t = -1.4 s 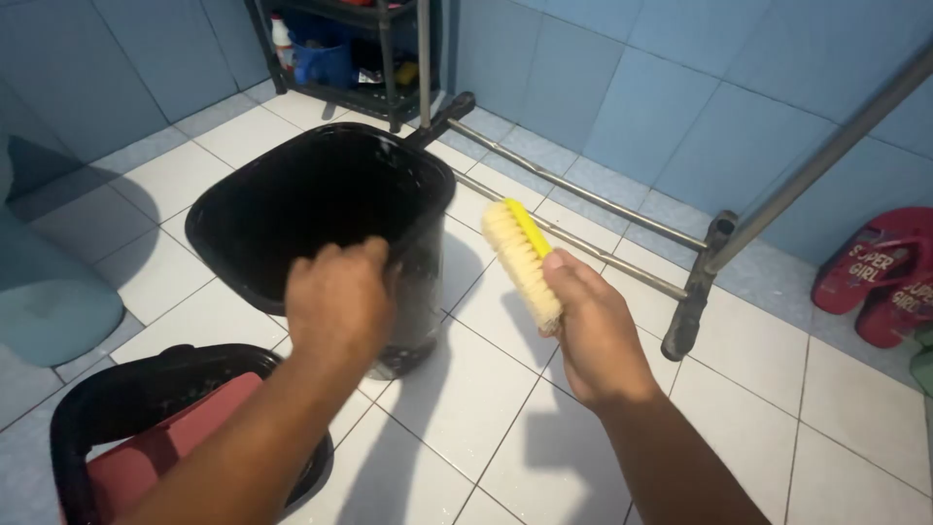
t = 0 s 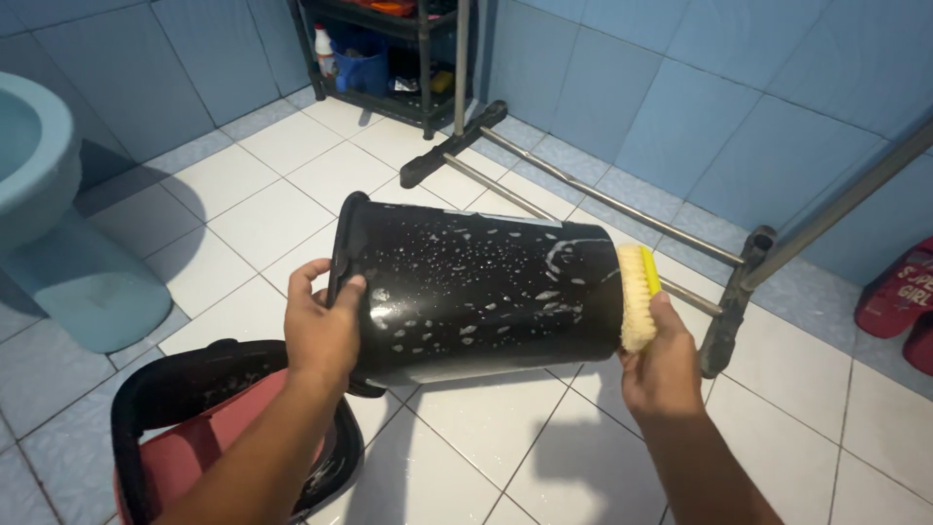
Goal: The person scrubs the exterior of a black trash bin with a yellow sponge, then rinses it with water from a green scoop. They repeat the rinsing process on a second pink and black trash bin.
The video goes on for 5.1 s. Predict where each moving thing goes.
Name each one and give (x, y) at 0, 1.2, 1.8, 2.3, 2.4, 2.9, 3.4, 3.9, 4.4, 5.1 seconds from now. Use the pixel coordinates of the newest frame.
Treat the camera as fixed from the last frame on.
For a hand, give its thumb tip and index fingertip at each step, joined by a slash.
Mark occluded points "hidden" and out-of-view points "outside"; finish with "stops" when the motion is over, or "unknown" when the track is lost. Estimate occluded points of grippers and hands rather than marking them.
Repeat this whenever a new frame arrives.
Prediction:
black trash bin: (474, 295) (426, 294) (389, 313) (366, 327) (363, 329) (370, 350) (363, 367) (368, 363) (371, 367) (364, 371)
yellow scrub brush: (639, 298) (526, 202) (410, 229) (361, 252) (360, 256) (368, 274) (410, 260) (407, 268) (355, 299) (314, 276)
left hand: (358, 279)/(333, 264) (310, 313)/(342, 323) (266, 341)/(311, 355) (243, 318)/(289, 341) (241, 296)/(275, 321) (364, 347)/(276, 289) (358, 352)/(280, 287) (365, 355)/(284, 288) stops
right hand: (661, 295)/(635, 285) (529, 210)/(553, 200) (404, 251)/(448, 220) (358, 275)/(404, 242) (358, 276)/(399, 241) (388, 279)/(406, 251) (417, 294)/(413, 254) (431, 311)/(412, 276) (390, 335)/(363, 291) (341, 312)/(322, 273)

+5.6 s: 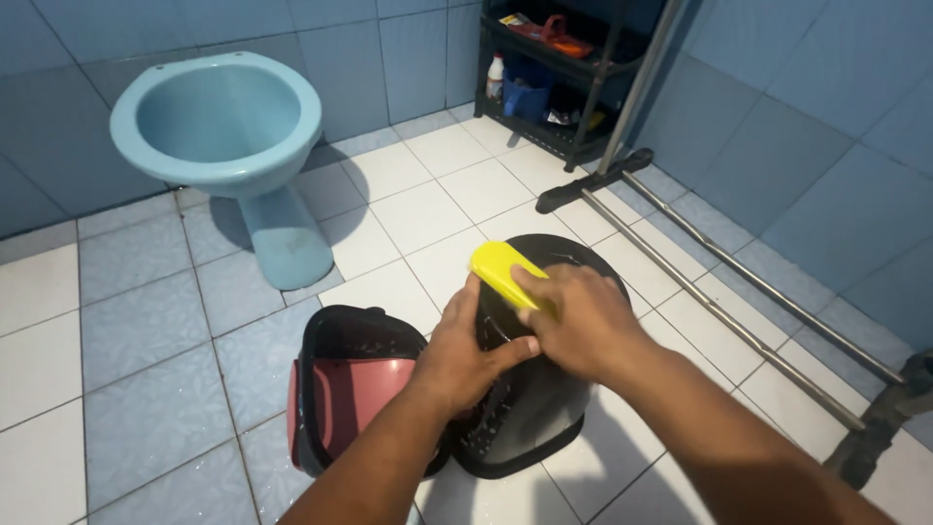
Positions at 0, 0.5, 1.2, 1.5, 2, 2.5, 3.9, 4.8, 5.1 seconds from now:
black trash bin: (532, 360) (526, 361) (537, 355) (534, 353) (561, 351) (558, 348) (564, 350) (575, 357) (567, 354)
yellow scrub brush: (512, 277) (522, 255) (590, 262) (517, 292) (556, 302) (610, 276) (619, 279) (555, 284) (643, 278)
left hand: (537, 348)/(467, 271) (534, 346)/(464, 270) (541, 365)/(467, 273) (541, 364)/(488, 271) (560, 349)/(495, 284) (557, 348)/(500, 279) (555, 346)/(507, 276) (556, 345)/(507, 276) (548, 340)/(497, 276)
right hand: (525, 315)/(518, 270) (528, 292)/(526, 251) (601, 303)/(598, 260) (530, 336)/(521, 289) (564, 340)/(561, 297) (617, 320)/(623, 279) (611, 327)/(624, 281) (567, 323)/(570, 277) (651, 328)/(648, 281)

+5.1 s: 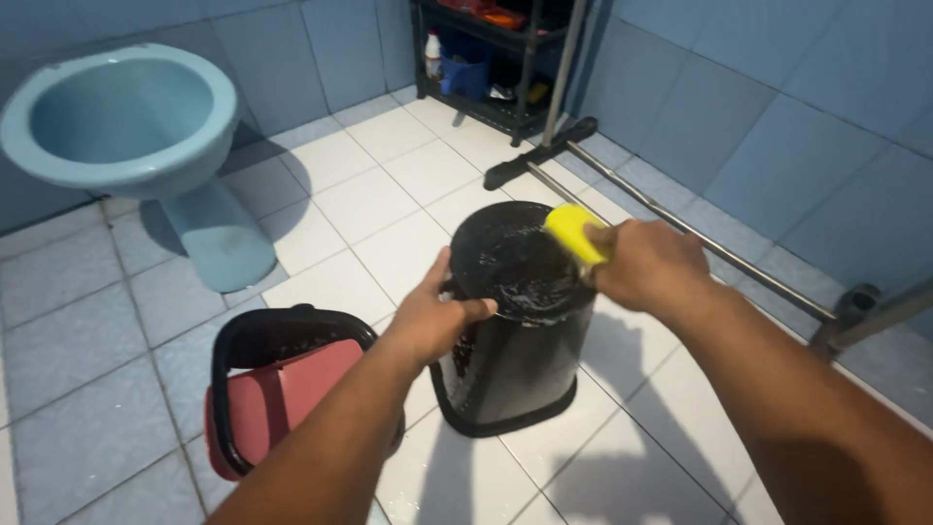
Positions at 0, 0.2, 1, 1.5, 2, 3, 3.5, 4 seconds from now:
yellow scrub brush: (580, 236) (535, 209) (545, 244) (551, 276) (607, 279) (582, 334) (590, 327) (585, 304)
left hand: (492, 308)/(441, 250) (500, 307)/(443, 250) (499, 302)/(445, 245) (507, 320)/(478, 265) (518, 319)/(481, 273) (551, 296)/(550, 255) stops
right hand: (591, 284)/(587, 238) (551, 247)/(542, 211) (557, 284)/(557, 238) (552, 316)/(567, 273) (603, 301)/(625, 272) (569, 348)/(599, 334) (587, 348)/(614, 322) (579, 332)/(616, 304)

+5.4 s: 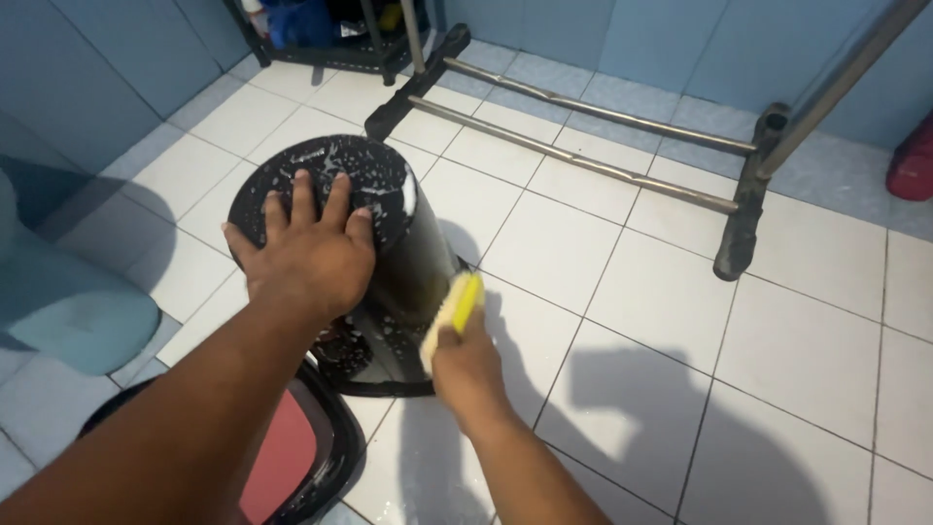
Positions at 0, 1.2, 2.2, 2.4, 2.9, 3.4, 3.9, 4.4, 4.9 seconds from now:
black trash bin: (357, 265) (341, 266) (333, 288) (335, 286) (336, 282) (335, 279) (333, 279) (346, 274) (329, 273)
yellow scrub brush: (453, 316) (451, 313) (447, 302) (441, 267) (443, 278) (441, 308) (438, 313) (453, 307) (433, 297)
left hand: (357, 214)/(337, 172) (359, 209)/(297, 164) (361, 224)/(357, 179) (366, 221)/(361, 176) (368, 217)/(361, 173) (364, 212)/(355, 169) (362, 207)/(351, 167) (375, 187)/(331, 146) (302, 219)/(273, 177)
right hand: (446, 325)/(475, 299) (443, 321)/(463, 298) (439, 311)/(460, 280) (432, 280)/(458, 232) (433, 286)/(462, 254) (429, 318)/(455, 290) (424, 318)/(451, 297) (448, 311)/(460, 296) (427, 301)/(442, 274)

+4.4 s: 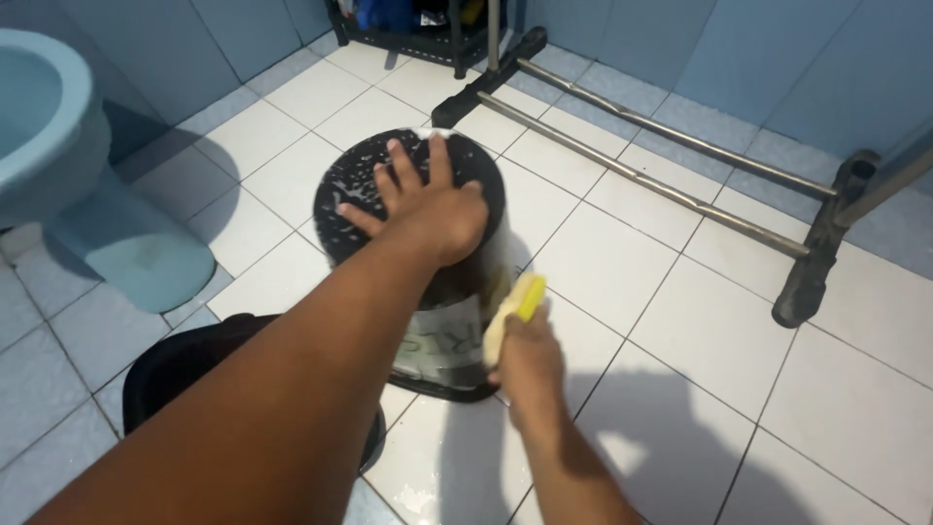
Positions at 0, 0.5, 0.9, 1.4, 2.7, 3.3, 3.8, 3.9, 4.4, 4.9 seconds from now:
black trash bin: (423, 262) (405, 259) (432, 264) (413, 265) (423, 257) (442, 250) (444, 250) (441, 250) (427, 249) (430, 253)
yellow scrub brush: (515, 314) (501, 300) (533, 234) (510, 252) (521, 243) (538, 243) (523, 273) (506, 287) (501, 270) (517, 244)
left hand: (469, 182)/(430, 134) (393, 201)/(368, 156) (433, 205)/(411, 153) (438, 212)/(427, 169) (436, 197)/(417, 154) (438, 196)/(390, 124) (446, 187)/(408, 146) (441, 183)/(399, 139) (445, 184)/(400, 139) (424, 173)/(394, 125)
right hand: (512, 317)/(520, 303) (497, 303)/(511, 279) (527, 245)/(553, 219) (495, 270)/(534, 243) (500, 261)/(550, 234) (528, 265)/(570, 232) (484, 301)/(551, 263) (477, 314)/(545, 276) (460, 294)/(522, 260) (502, 268)/(554, 236)

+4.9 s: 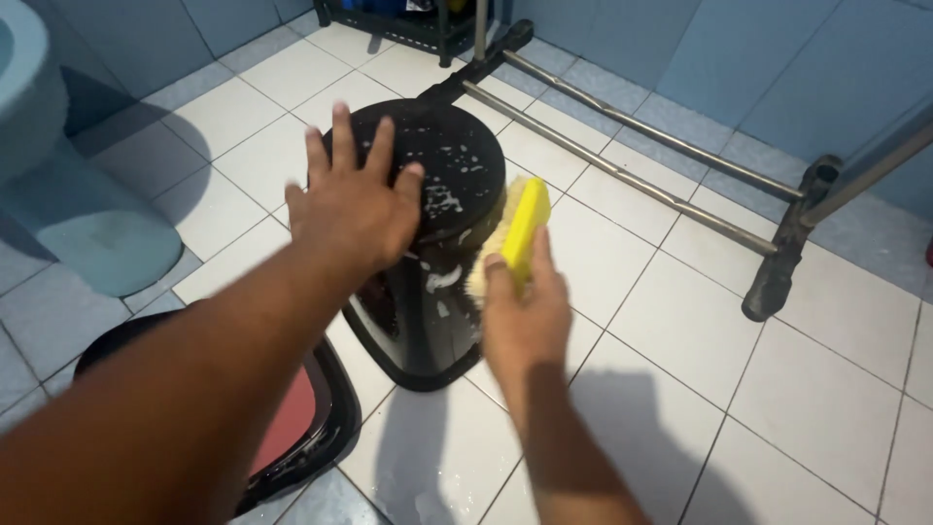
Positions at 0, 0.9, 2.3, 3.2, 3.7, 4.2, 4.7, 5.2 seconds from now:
black trash bin: (421, 244) (406, 238) (407, 236) (416, 222) stops
yellow scrub brush: (512, 235) (468, 263) (472, 281) (465, 288) (477, 258) (499, 281) (501, 258) (504, 262)
left hand: (418, 159)/(383, 107) (418, 178)/(387, 132) (418, 176)/(387, 132) (436, 185)/(423, 144) (444, 164)/(429, 142) (432, 163)/(402, 122) (440, 203)/(412, 160) (440, 205)/(412, 164)
right hand: (498, 259)/(548, 227) (432, 308)/(502, 259) (441, 310)/(509, 277) (443, 309)/(498, 280) (449, 277)/(508, 247) (486, 293)/(522, 275) (483, 281)/(527, 255) (488, 276)/(520, 250)

